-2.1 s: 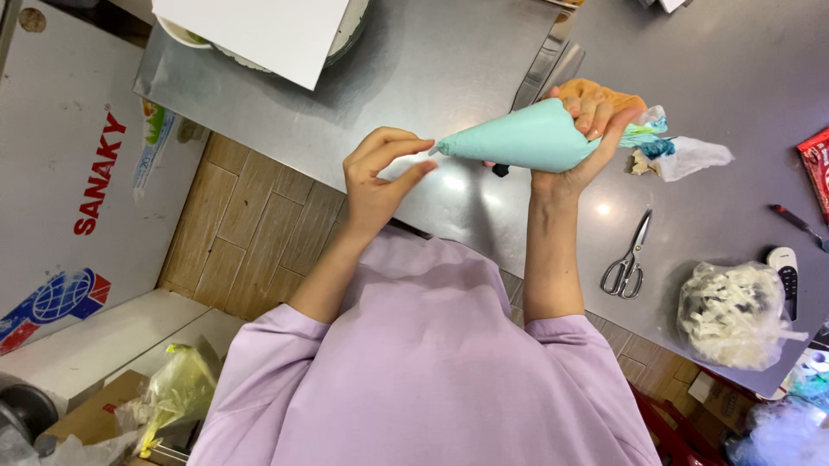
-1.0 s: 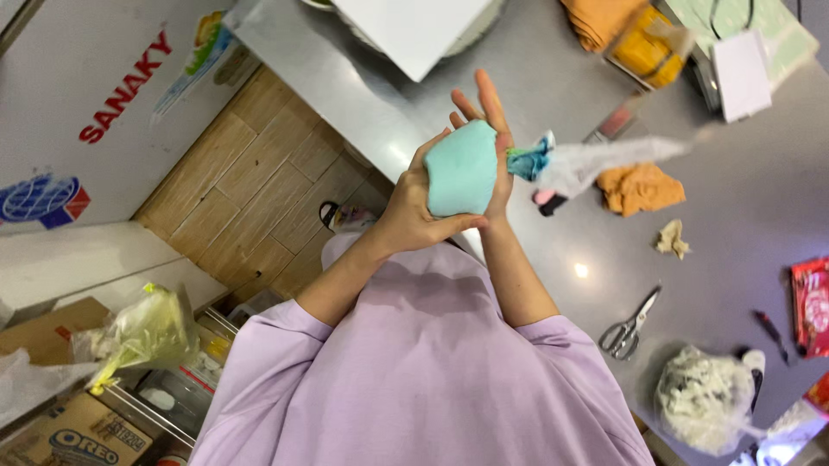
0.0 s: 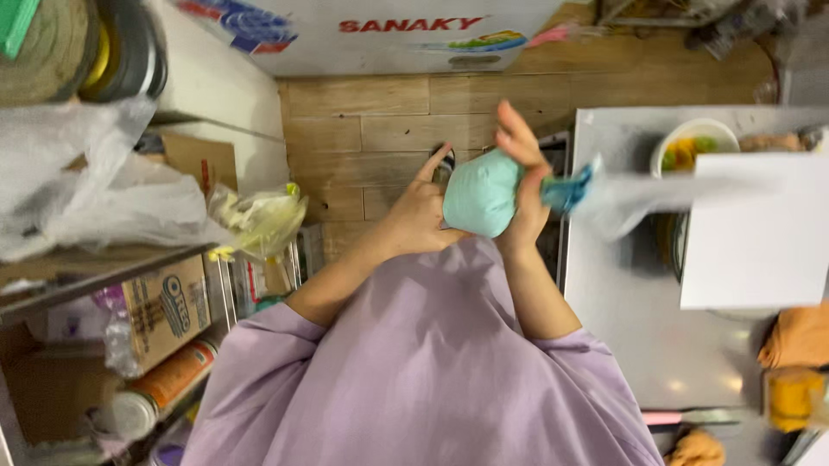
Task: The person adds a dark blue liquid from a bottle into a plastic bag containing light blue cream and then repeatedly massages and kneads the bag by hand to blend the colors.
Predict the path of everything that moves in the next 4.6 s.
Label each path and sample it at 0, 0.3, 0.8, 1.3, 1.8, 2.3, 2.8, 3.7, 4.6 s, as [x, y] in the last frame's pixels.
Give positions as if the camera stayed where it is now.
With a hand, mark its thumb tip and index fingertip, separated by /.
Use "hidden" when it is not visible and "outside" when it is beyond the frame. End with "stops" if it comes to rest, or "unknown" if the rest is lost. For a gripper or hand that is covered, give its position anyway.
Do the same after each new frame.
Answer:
piping bag of light blue cream: [483, 194] [424, 63] outside outside outside outside outside outside outside
left hand: [478, 243]/[488, 210] [428, 119]/[428, 82] outside outside outside outside outside outside outside
right hand: [544, 169]/[503, 133] [479, 28]/outside outside outside outside outside outside outside outside

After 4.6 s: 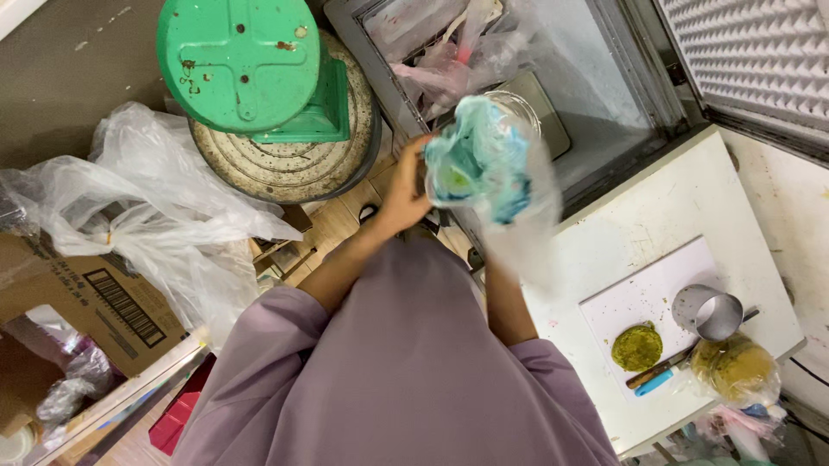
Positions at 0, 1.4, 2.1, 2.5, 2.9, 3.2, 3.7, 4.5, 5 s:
piping bag of light blue cream: [477, 162] [473, 170] [388, 171] [415, 51] [437, 22] [429, 32] [418, 40] [433, 161] [446, 132]
piping bag of white cream: hidden hidden hidden hidden hidden hidden hidden [557, 140] [514, 124]
left hand: [451, 187]/[433, 128] [411, 168]/[411, 164] [413, 194]/[404, 159] [449, 103]/[427, 78] [439, 70]/[414, 49] [444, 82]/[421, 64] [444, 84]/[423, 68] [423, 169]/[414, 149] [428, 149]/[415, 116]
right hand: [470, 176]/[482, 152] [446, 196]/[462, 177] [423, 177]/[426, 167] [479, 31]/[478, 16] [437, 73]/[434, 72] [412, 81]/[411, 74] [451, 56]/[464, 42] [570, 114]/[553, 128] [577, 110]/[535, 134]

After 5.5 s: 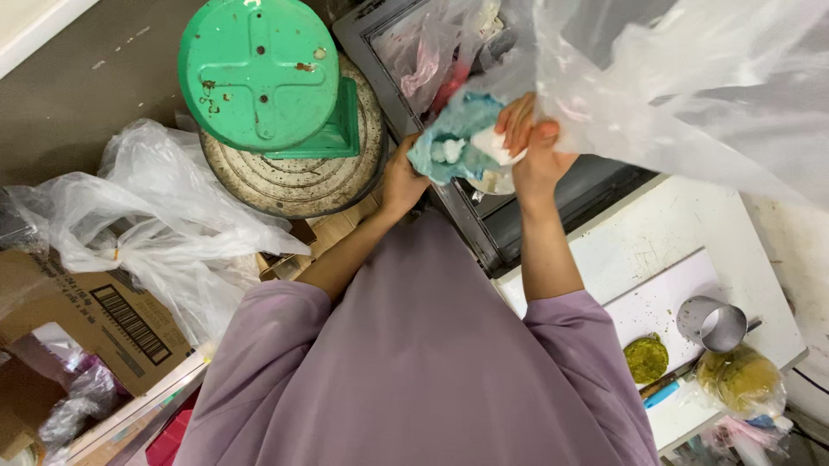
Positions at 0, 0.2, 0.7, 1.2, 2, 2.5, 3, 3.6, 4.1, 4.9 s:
piping bag of light blue cream: [453, 142] [438, 118] [405, 112] [394, 127] [478, 113] [456, 160] [427, 213] [504, 208] [496, 224] [443, 224]
piping bag of white cream: [512, 140] [554, 107] [558, 40] [534, 44] hidden hidden hidden hidden hidden hidden
left hand: [440, 169]/[422, 137] [438, 166]/[418, 137] [425, 163]/[403, 140] [418, 175]/[407, 159] [468, 182]/[460, 132] [466, 145]/[451, 94] [475, 190]/[491, 126] [400, 191]/[396, 170] [417, 209]/[414, 198] [445, 272]/[458, 219]
right hand: [555, 128]/[521, 129] [629, 116]/[576, 115] [549, 19]/[539, 40] [534, 84]/[548, 66] [506, 119]/[524, 72] [487, 185]/[494, 149] [458, 196]/[465, 150] [663, 223]/[604, 232] [636, 234]/[581, 247] [493, 218]/[479, 156]

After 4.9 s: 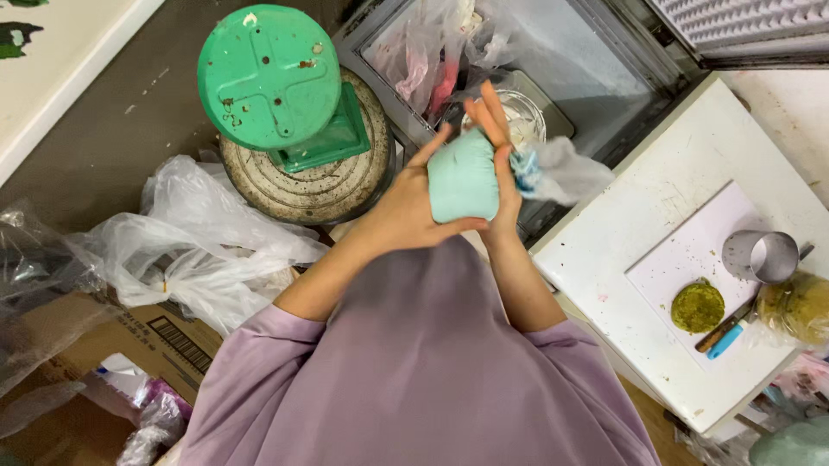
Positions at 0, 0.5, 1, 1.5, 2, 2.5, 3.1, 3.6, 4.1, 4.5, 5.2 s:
piping bag of light blue cream: [464, 179] [487, 211] [604, 302] [711, 407] outside outside outside outside outside outside outside
left hand: [475, 230]/[477, 171] [491, 260]/[503, 204] [569, 337]/[602, 277] [660, 429]/[674, 391] outside outside outside outside outside outside outside
right hand: [511, 156]/[485, 106] [540, 181]/[514, 145] [691, 320]/[679, 273] outside/[797, 413] outside outside outside outside outside outside outside

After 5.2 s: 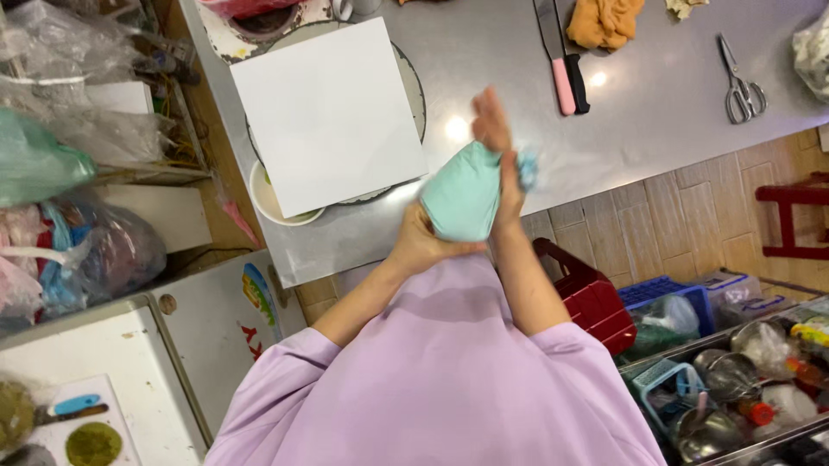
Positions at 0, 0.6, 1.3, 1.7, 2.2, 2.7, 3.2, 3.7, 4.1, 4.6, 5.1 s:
piping bag of light blue cream: [462, 194] [527, 160] [512, 139] [497, 148] [576, 108] [548, 113] [554, 114] [543, 120] [522, 119] [521, 102] [542, 111]
left hand: [474, 252]/[468, 227] [540, 220]/[522, 195] [486, 195]/[480, 205] [490, 177]/[476, 175] [605, 187]/[575, 163] [583, 162]/[549, 103] [585, 164]/[540, 99] [565, 171]/[545, 123] [548, 161]/[527, 132] [516, 157]/[489, 123] [521, 187]/[504, 156]
right hand: [518, 149]/[490, 105] [571, 76]/[526, 44] [561, 72]/[516, 43] [537, 104]/[492, 85] [615, 39]/[575, 0] [598, 83]/[558, 44] [600, 75]/[561, 43] [598, 69]/[553, 35] [589, 69]/[535, 50] [599, 65]/[551, 63] [608, 38]/[562, 31]

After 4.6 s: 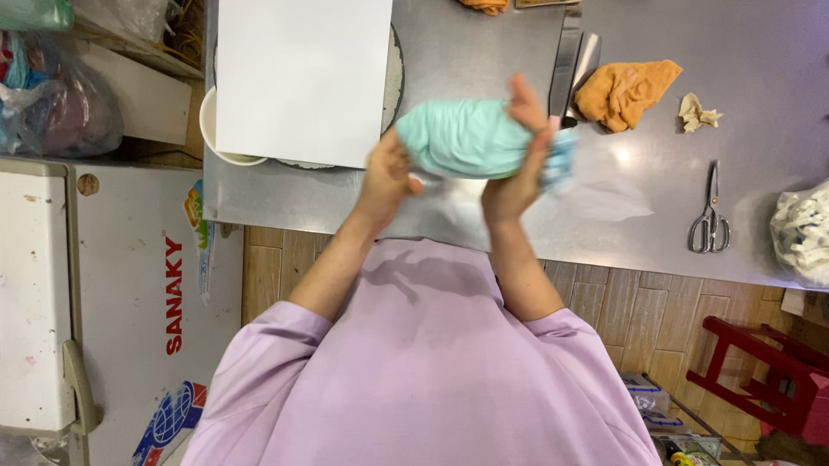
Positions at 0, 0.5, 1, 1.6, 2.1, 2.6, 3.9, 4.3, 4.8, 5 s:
piping bag of light blue cream: [466, 138] [489, 156] [468, 163] [483, 178] [479, 176] [496, 207] [481, 171] [437, 162] [440, 120] [440, 120]
left hand: [443, 190]/[436, 145] [445, 221]/[443, 184] [450, 232]/[445, 200] [485, 234]/[491, 167] [480, 230]/[485, 174] [475, 274]/[475, 197] [415, 150]/[422, 135] [445, 138]/[444, 115] [410, 113]/[399, 108] [408, 104]/[402, 100]
right hand: [547, 137]/[506, 113] [570, 113]/[533, 87] [534, 112]/[503, 81] [533, 178]/[498, 130] [540, 163]/[511, 114] [579, 150]/[544, 178] [565, 107]/[544, 142] [455, 139]/[461, 109] [469, 127]/[477, 129] [472, 140]/[486, 136]

